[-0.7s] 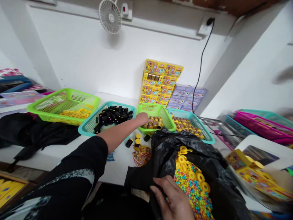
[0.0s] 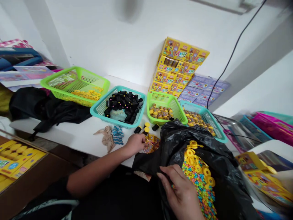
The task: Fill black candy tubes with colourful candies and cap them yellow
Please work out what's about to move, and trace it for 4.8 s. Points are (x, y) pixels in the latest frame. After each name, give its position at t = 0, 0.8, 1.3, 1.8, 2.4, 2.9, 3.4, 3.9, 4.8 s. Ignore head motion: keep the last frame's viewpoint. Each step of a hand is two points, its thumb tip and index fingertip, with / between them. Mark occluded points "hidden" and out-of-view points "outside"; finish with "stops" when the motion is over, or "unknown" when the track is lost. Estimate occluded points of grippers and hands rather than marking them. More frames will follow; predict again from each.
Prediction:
black candy tube with yellow cap: (146, 131) (146, 131) (148, 132) (150, 134) (147, 147) (146, 146) (148, 149) (144, 148) (145, 150)
yellow printed label sleeve: (147, 145) (145, 140) (138, 142) (140, 144) (142, 146) (141, 155) (142, 159) (141, 155) (139, 154)
left hand: (148, 144)/(145, 143) (145, 139)/(141, 141) (138, 144)/(135, 147) unknown
right hand: (162, 174)/(159, 170) (150, 144)/(147, 140) (145, 133)/(146, 130) (147, 133)/(150, 129) (148, 144)/(150, 139) (143, 147)/(146, 142) (148, 153)/(147, 145) (146, 146)/(143, 144) (142, 147)/(144, 148)

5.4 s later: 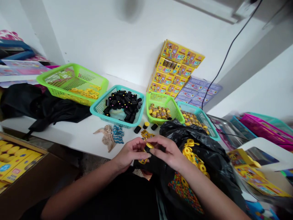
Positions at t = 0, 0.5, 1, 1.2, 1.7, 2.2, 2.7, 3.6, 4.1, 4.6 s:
black candy tube with yellow cap: (148, 148) (150, 149) (157, 150) (160, 151) (157, 142) (163, 146) (160, 145) (158, 149) (160, 146) (159, 149)
yellow printed label sleeve: (144, 158) (147, 155) (154, 156) (157, 157) (160, 150) (163, 143) (160, 142) (159, 145) (160, 143) (159, 145)
left hand: (151, 156)/(148, 147) (151, 147)/(152, 142) (156, 147)/(155, 146) (158, 143)/(159, 146) unknown
right hand: (151, 149)/(146, 142) (150, 149)/(146, 143) (157, 150)/(156, 146) (159, 150)/(160, 149) (156, 148)/(160, 135) (165, 153)/(163, 145) (162, 150)/(161, 141) (161, 152)/(158, 145) (163, 151)/(162, 143) (163, 153)/(157, 148)

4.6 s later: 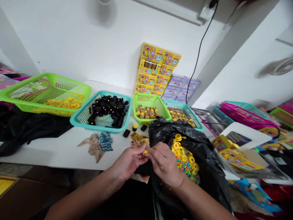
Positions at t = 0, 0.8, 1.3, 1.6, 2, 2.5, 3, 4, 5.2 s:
black candy tube with yellow cap: (146, 150) (146, 149) (145, 147) (146, 150) (145, 147) (147, 150) (155, 116) hidden hidden
yellow printed label sleeve: (146, 146) (146, 145) (144, 144) (146, 147) (144, 144) (147, 148) (155, 115) hidden hidden
left hand: (146, 145)/(146, 147) (145, 143)/(146, 146) (141, 141)/(144, 144) (144, 142)/(147, 147) (142, 141)/(144, 144) (146, 143)/(144, 145) (135, 136)/(133, 143) (136, 143)/(132, 143) (128, 140)/(127, 146)
right hand: (150, 153)/(143, 149) (151, 153)/(145, 152) (149, 152)/(144, 146) (150, 153)/(143, 146) (149, 150)/(144, 144) (146, 153)/(144, 145) (154, 118)/(154, 112) (149, 135)/(149, 137) (134, 129)/(135, 125)

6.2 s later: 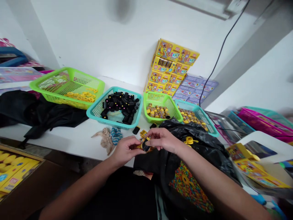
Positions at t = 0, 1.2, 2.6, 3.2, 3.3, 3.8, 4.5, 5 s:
black candy tube with yellow cap: (146, 144) (147, 145) (150, 148) (150, 138) (151, 139) (155, 141) (148, 140) (148, 144)
yellow printed label sleeve: (140, 146) (145, 150) (145, 148) (147, 135) (148, 134) (148, 135) (148, 137) (148, 141)
left hand: (146, 150)/(142, 148) (149, 153)/(146, 149) (145, 143)/(150, 148) (144, 134)/(147, 133) unknown
right hand: (146, 143)/(146, 140) (144, 145)/(146, 143) (148, 150)/(151, 147) (147, 144)/(149, 134) (145, 144)/(148, 133) (152, 144)/(150, 136) (151, 145)/(149, 138) (152, 148)/(145, 142)

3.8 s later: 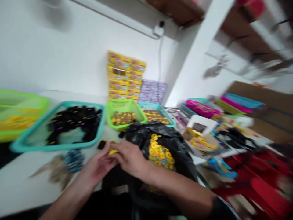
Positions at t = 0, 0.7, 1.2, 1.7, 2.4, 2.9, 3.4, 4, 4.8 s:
black candy tube with yellow cap: (113, 151) (107, 153) (107, 157) (106, 157) (106, 156) (106, 156) (106, 158) (104, 156) (104, 160)
yellow printed label sleeve: (106, 148) (106, 150) (106, 153) (105, 153) (105, 153) (105, 154) (105, 155) (103, 153) (104, 156)
left hand: (124, 145)/(129, 146) (104, 146)/(110, 147) (105, 148)/(108, 151) (104, 149)/(107, 150) (106, 149)/(107, 152) (103, 149)/(107, 151) (103, 149)/(106, 152) (101, 150)/(106, 150) (104, 148)/(106, 152)
right hand: (110, 156)/(108, 148) (110, 156)/(106, 150) (112, 160)/(102, 157) (109, 158)/(104, 153) (110, 157)/(104, 153) (110, 157)/(103, 155) (108, 159)/(103, 157) (109, 156)/(105, 155) (111, 158)/(102, 160)

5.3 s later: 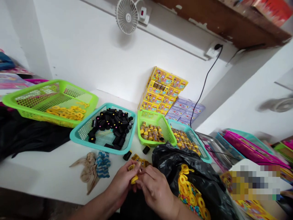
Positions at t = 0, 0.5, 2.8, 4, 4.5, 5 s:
black candy tube with yellow cap: (134, 176) (149, 135) hidden hidden hidden hidden
black candy tube with yellow cap: (146, 150) (146, 150) hidden (137, 180) (154, 191) (156, 193)
yellow printed label sleeve: (135, 172) (149, 133) hidden hidden hidden hidden
yellow printed label sleeve: hidden hidden (120, 171) (128, 185) (142, 197) (143, 202)
left hand: (141, 163)/(140, 167) (131, 155)/(135, 162) (120, 169)/(119, 173) (131, 189)/(124, 188) (145, 202)/(133, 201) (146, 205)/(139, 203)
right hand: (141, 179)/(138, 183) (147, 141)/(147, 133) (137, 154)/(139, 149) (138, 179)/(138, 172) (157, 193)/(154, 182) (159, 191)/(156, 183)

